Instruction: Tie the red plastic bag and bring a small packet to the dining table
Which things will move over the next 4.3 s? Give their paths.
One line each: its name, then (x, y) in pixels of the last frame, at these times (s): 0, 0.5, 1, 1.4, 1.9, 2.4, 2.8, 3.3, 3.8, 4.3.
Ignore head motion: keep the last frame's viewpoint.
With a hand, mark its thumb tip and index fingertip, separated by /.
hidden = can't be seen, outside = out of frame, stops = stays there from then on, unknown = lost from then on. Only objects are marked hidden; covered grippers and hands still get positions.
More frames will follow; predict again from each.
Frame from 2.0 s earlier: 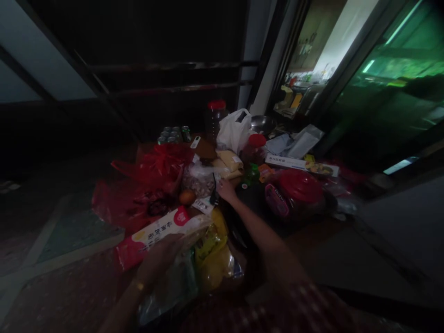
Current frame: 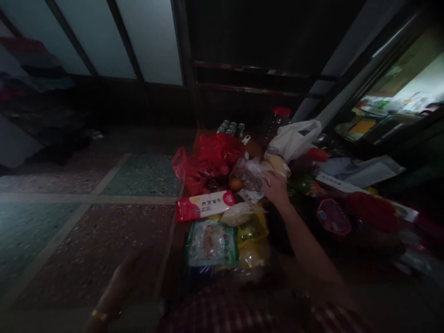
red plastic bag: (198, 173) (198, 173) (198, 173) (201, 172) (195, 171) (191, 154) (199, 152) (202, 154) (202, 156) (208, 148)
right hand: (264, 179)/(261, 172) (187, 224)/(190, 211) (187, 183)/(195, 173) (210, 143)/(214, 145) (222, 144)/(224, 150) (201, 150)/(205, 155) (224, 143)/(228, 149) (230, 143)/(234, 147) (243, 155)/(245, 161) (230, 144)/(231, 147)

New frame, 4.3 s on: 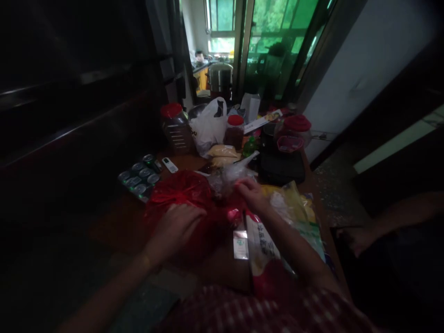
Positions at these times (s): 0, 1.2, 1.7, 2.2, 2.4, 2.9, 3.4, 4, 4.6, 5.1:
red plastic bag: (212, 227) (209, 227) (208, 227) (209, 232) (204, 229) (202, 224) (195, 234) (195, 234) hidden hidden
small silvery-white packet: (241, 244) (241, 244) (241, 244) (241, 244) (241, 244) (241, 244) (220, 253) (169, 302) hidden hidden
left hand: (199, 220)/(205, 218) (214, 185)/(217, 176) (203, 203)/(202, 207) (207, 205)/(210, 202) (194, 209)/(192, 209) (187, 199)/(183, 199) (220, 266)/(221, 251) outside/(148, 316) unknown
right hand: (236, 188)/(234, 189) (203, 194)/(206, 197) (207, 207)/(205, 206) (213, 204)/(205, 199) (227, 219)/(222, 210) (238, 261)/(238, 236) (217, 283)/(225, 236) (142, 305)/(157, 312) unknown

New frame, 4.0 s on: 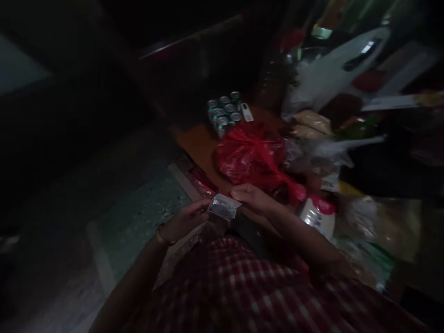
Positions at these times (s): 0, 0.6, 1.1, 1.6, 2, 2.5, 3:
small silvery-white packet: (224, 207) outside outside outside hidden hidden hidden
left hand: (209, 217)/(216, 204) outside outside unknown
right hand: (229, 194)/(229, 206) outside outside unknown

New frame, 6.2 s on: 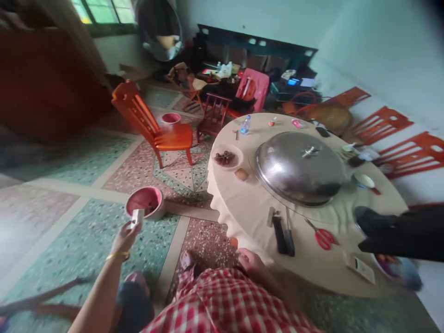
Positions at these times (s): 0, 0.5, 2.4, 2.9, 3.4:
right hand: (240, 256)/(235, 253) (230, 241)/(227, 237) unknown

